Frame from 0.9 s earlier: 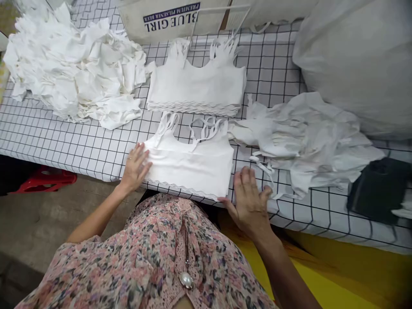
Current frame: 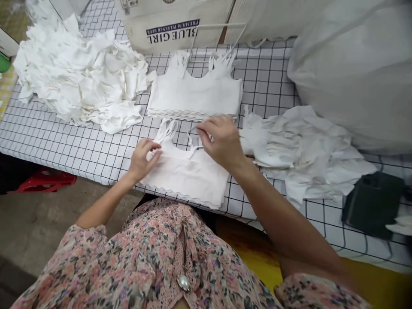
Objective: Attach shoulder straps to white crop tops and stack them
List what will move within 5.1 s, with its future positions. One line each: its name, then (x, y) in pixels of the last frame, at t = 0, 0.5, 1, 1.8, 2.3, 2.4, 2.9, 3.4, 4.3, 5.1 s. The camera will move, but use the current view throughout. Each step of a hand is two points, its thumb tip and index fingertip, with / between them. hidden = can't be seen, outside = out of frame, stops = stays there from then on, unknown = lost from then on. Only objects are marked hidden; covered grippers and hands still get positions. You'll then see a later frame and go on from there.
left hand: (158, 149)/(158, 147) (160, 167)/(158, 157) (161, 169)/(160, 158) (161, 168)/(160, 157) (160, 168)/(160, 157) (161, 168)/(160, 158) (162, 168)/(157, 163) (161, 167)/(157, 158) (161, 168)/(157, 164) (166, 177)/(158, 151)
right hand: (197, 130)/(193, 132) (172, 111)/(169, 116) unknown

